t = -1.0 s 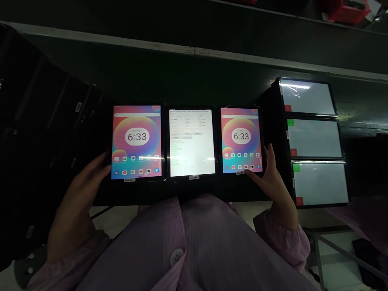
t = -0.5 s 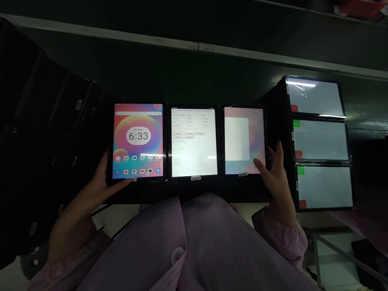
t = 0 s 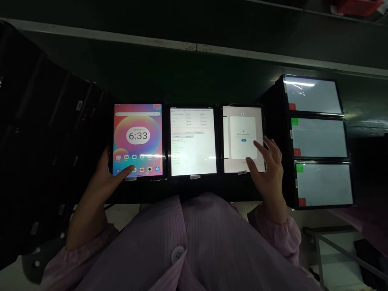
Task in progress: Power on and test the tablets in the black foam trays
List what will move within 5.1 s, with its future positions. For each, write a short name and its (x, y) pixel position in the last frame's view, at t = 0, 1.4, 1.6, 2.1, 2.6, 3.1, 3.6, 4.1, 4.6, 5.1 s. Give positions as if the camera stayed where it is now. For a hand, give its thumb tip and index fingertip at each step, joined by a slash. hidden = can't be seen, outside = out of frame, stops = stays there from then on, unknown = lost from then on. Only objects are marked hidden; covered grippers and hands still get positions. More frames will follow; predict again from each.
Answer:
left hand: (135, 161)/(108, 141) (112, 142)/(111, 133) (114, 141)/(111, 132) (113, 149)/(109, 142) (134, 172)/(108, 150) (131, 159)/(109, 143) (117, 151)/(106, 138) (138, 157)/(98, 135) (116, 144)/(107, 135) (130, 150)/(96, 132)
right hand: (247, 158)/(253, 141) (240, 152)/(238, 143) (246, 152)/(244, 142) (248, 158)/(240, 153) (197, 177)/(190, 175) (202, 163)/(195, 158) (190, 168)/(184, 160) (211, 155)/(206, 155) (195, 160)/(189, 151) (201, 157)/(195, 150)

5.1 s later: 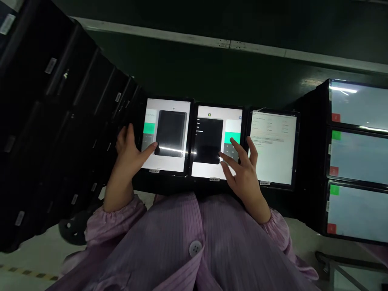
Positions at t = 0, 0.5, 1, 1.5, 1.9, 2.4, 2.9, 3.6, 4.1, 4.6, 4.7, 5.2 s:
left hand: (157, 144)/(129, 124) (149, 143)/(123, 123) (140, 133)/(129, 123) unknown
right hand: (224, 161)/(218, 153) (224, 159)/(220, 149) (236, 160)/(231, 150) (277, 189)/(267, 184) (281, 176)/(273, 171) (266, 165)/(259, 158) (283, 166)/(272, 163) (266, 164)/(260, 155) (274, 162)/(268, 152) (281, 146)/(269, 140) (278, 141)/(268, 136) (275, 137)/(266, 130)

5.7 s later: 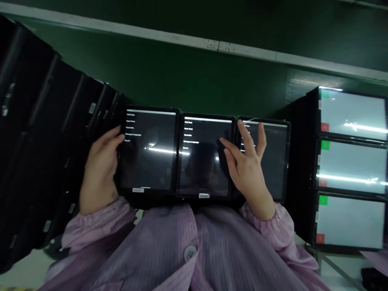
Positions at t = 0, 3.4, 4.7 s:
left hand: (126, 136)/(122, 125) (117, 135)/(118, 131) (112, 132)/(113, 127)
right hand: (228, 150)/(219, 139) (258, 143)/(249, 134) (209, 153)/(203, 144)

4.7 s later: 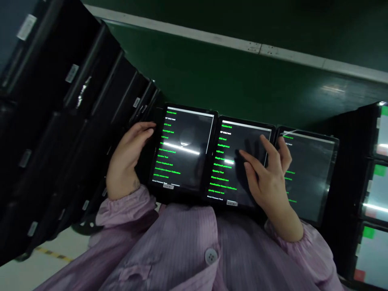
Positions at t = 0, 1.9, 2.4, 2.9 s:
black foam tray holding three tablets: (17, 32) outside (72, 133) (252, 190)
right hand: (246, 162)/(239, 152) outside outside/(216, 7) (376, 245)/(353, 231)

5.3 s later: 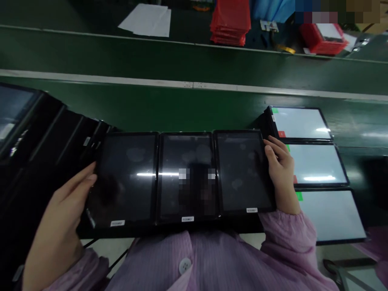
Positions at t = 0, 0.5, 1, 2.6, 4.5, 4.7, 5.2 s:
left hand: (96, 171)/(97, 160) (93, 181)/(94, 169) (155, 140)/(157, 125) (128, 141)/(128, 125) (93, 176)/(84, 158) (87, 184)/(81, 169) (120, 175)/(81, 155)
right hand: (266, 144)/(259, 142) (263, 160)/(257, 154) (208, 167)/(204, 156) (216, 156)/(216, 146) (252, 180)/(247, 173) (255, 172)/(253, 160) (266, 184)/(265, 171)

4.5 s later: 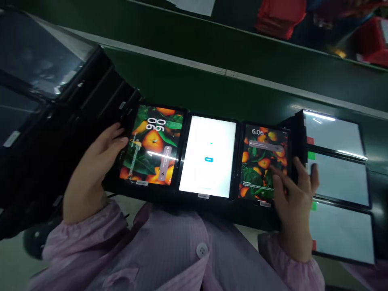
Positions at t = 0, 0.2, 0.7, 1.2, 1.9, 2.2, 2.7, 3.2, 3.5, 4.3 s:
left hand: (128, 138)/(122, 121) (123, 144)/(117, 130) (150, 143)/(119, 118) (121, 140)/(111, 127) (121, 148)/(123, 142) (125, 144)/(127, 138) (137, 141)/(127, 132) (137, 141)/(123, 129) (125, 141)/(123, 131) (130, 134)/(134, 127)
right hand: (273, 177)/(268, 170) (278, 169)/(279, 158) (288, 183)/(290, 171) (274, 183)/(267, 175) (213, 184)/(208, 182) (218, 182)/(211, 180) (220, 181)/(210, 179) (199, 176)/(195, 166) (219, 168)/(213, 166) (223, 172)/(220, 162)

